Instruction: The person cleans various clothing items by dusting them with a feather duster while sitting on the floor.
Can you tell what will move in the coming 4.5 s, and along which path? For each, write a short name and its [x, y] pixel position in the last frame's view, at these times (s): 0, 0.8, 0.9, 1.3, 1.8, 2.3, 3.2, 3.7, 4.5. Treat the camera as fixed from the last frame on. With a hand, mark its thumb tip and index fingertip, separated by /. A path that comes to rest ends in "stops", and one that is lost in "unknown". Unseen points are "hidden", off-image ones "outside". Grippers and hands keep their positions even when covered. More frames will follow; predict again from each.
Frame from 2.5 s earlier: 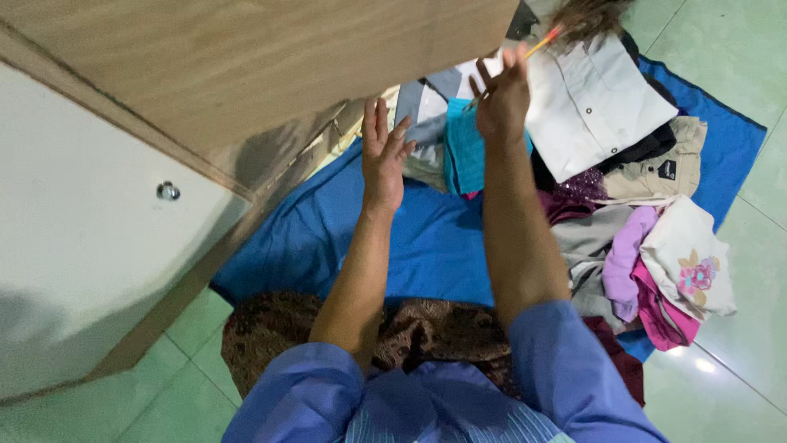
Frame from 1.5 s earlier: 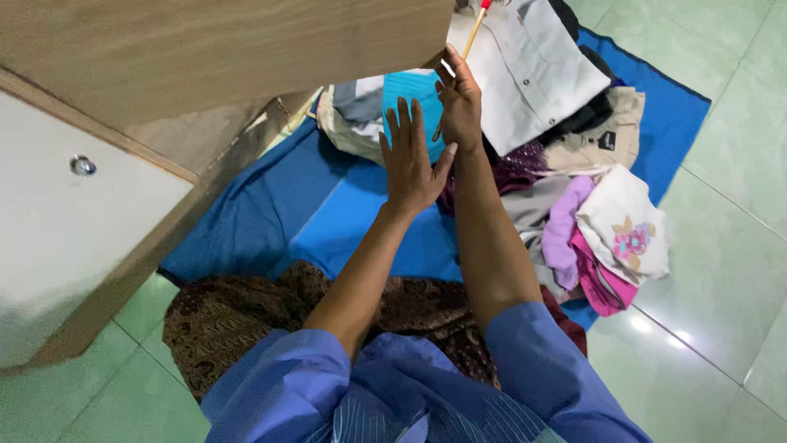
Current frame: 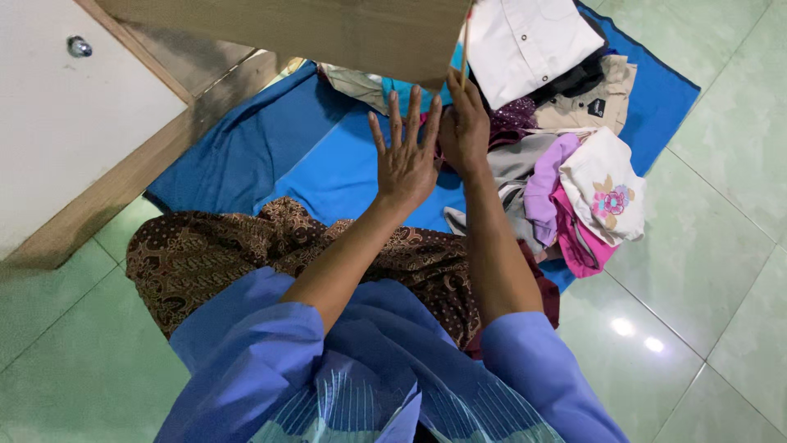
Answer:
feather duster with yellow handle: [469, 15] [354, 105] [340, 116] [287, 158] [126, 184] [276, 141] [405, 143] [317, 106] [182, 1]
wooden cabinet door: [320, 31] [374, 79] [377, 84] [351, 117] [211, 174] [10, 190] stops
left hand: [428, 151]/[435, 98] [431, 208]/[418, 153] [424, 204]/[414, 156] [420, 243]/[404, 204] [401, 255]/[354, 198] [357, 222]/[281, 168] [435, 231]/[403, 166] [364, 178]/[299, 130] [207, 72]/[119, 29]
right hand: [454, 110]/[450, 73] [418, 120]/[399, 127] [413, 126]/[389, 128] [350, 181]/[331, 191] [241, 247]/[220, 247] [295, 236]/[293, 209] [431, 229]/[429, 226] [353, 193]/[354, 178] [260, 86]/[253, 68]

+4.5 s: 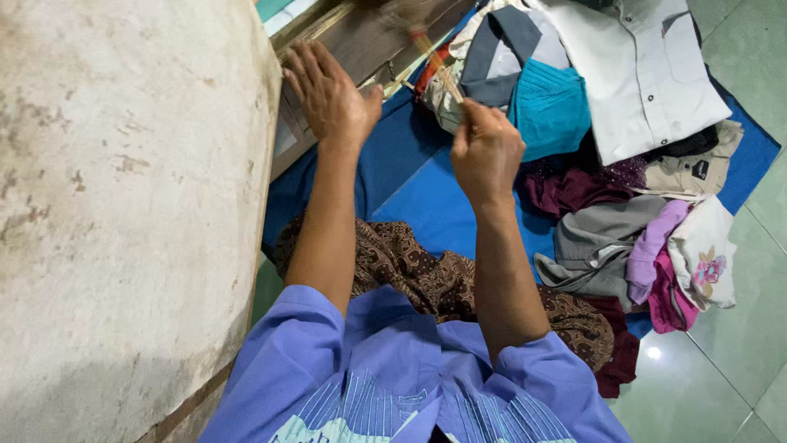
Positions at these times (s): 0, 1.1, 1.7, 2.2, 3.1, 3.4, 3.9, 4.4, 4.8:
feather duster with yellow handle: [416, 32] outside outside outside outside outside outside outside outside
left hand: [376, 85]/[310, 40] [385, 58]/[342, 12] [382, 48]/[327, 13] [394, 41]/[323, 10] [422, 14]/outside [412, 19]/outside outside outside outside
right hand: [464, 113]/[463, 96] outside outside outside outside outside outside outside outside

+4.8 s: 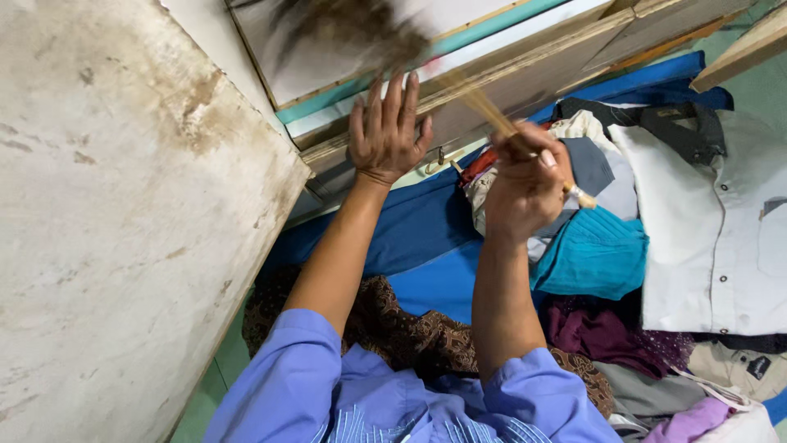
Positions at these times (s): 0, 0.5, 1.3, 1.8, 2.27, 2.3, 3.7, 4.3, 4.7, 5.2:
feather duster with yellow handle: [430, 64] [452, 22] outside outside [311, 50] [325, 64] [749, 20] [757, 17] [683, 11] outside
left hand: [423, 116]/[410, 76] [423, 112]/[406, 98] [419, 108]/[404, 95] [415, 107]/[403, 90] [420, 108]/[402, 88] [419, 108]/[403, 89] [423, 135]/[408, 114] [426, 129]/[411, 113] stops
right hand: [548, 161]/[527, 137] [516, 119]/[498, 99] [559, 82]/[575, 56] [390, 8]/[372, 1] [463, 60]/[438, 70] [481, 67]/[454, 82] [696, 182]/[713, 141] [753, 123]/[749, 87] [704, 93]/[695, 69] [662, 49]/[659, 25]

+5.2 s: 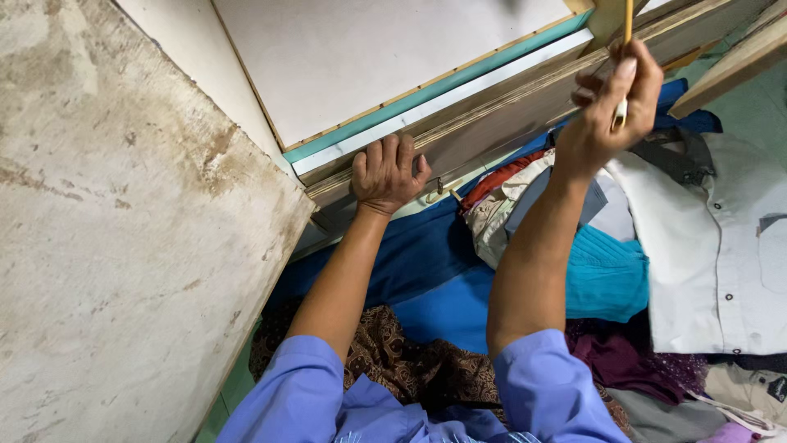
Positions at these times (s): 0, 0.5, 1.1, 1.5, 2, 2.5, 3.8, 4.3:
feather duster with yellow handle: [628, 12] [567, 1] [512, 0] [261, 36] [301, 56] [721, 25] [476, 219] [386, 343]
left hand: [418, 153]/[403, 139] [416, 147]/[401, 133] [410, 144]/[399, 132] [415, 148]/[398, 135] [414, 156]/[399, 142] [413, 155]/[400, 140] [422, 317]/[407, 284] [436, 356]/[397, 327]
right hand: [623, 76]/[618, 54] [565, 18]/[558, 7] [513, 24]/[510, 1] [349, 81]/[338, 71] [453, 137]/[428, 118] [716, 131]/[735, 81] [529, 311]/[521, 291] [480, 416]/[473, 393]

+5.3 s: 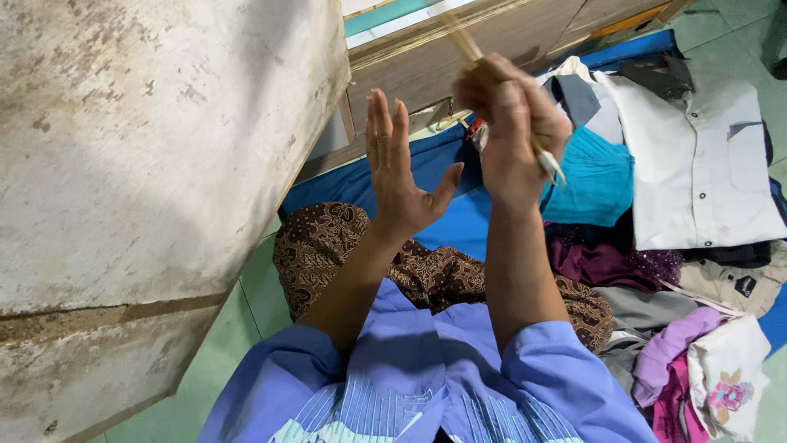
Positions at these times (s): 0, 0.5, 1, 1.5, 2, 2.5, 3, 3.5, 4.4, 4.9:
feather duster with yellow handle: [443, 12] [386, 27] [387, 119] [331, 210] [301, 269] [290, 335] [414, 173] [434, 181] [561, 131] [145, 206]
left hand: [460, 165]/[398, 107] [450, 163]/[390, 108] [411, 172]/[351, 131] [389, 232]/[338, 198] [388, 309]/[358, 284] [387, 359]/[314, 330] [393, 346]/[323, 324] [409, 321]/[348, 298] [407, 361]/[302, 335] [401, 426]/[246, 391]
right hand: [508, 88]/[491, 67] [473, 79]/[452, 67] [447, 171]/[433, 162] [426, 223]/[406, 221] [392, 268]/[382, 278] [390, 298]/[378, 305] [487, 245]/[467, 234] [503, 248]/[488, 232] [573, 209]/[567, 145] [553, 256]/[456, 221]

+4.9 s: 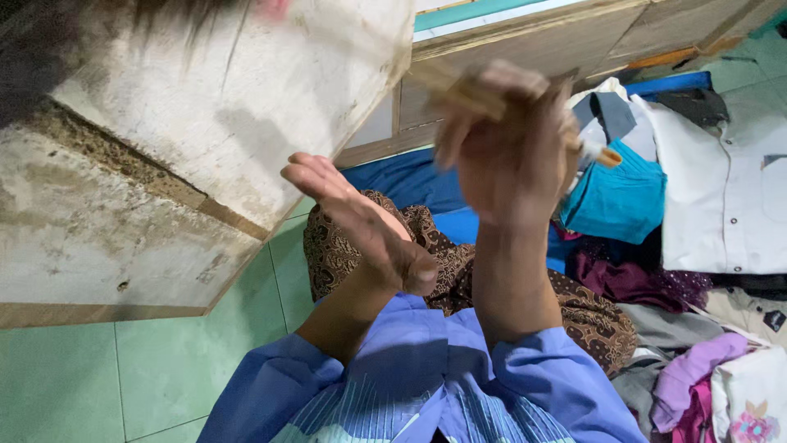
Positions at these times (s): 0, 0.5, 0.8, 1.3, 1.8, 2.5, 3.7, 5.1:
feather duster with yellow handle: [277, 10] outside [198, 82] outside [460, 39] [477, 154] [544, 242] [518, 253]
folded turquoise garment: [617, 194] [617, 194] [617, 194] [617, 194] [617, 194] [617, 194] [617, 194] [599, 205]
left hand: [428, 263]/[312, 192] [440, 247]/[347, 162] [411, 258]/[330, 170] [410, 232]/[346, 148] [424, 226]/[355, 151] [475, 219]/[419, 149] [594, 222]/[561, 188] [565, 214]/[566, 206]
right hand: [570, 92]/[496, 63] [568, 81]/[534, 36] [465, 178]/[419, 177] [556, 89]/[544, 55] [517, 143]/[505, 120] [514, 198]/[507, 189] [612, 278]/[592, 268] [582, 240]/[578, 246]

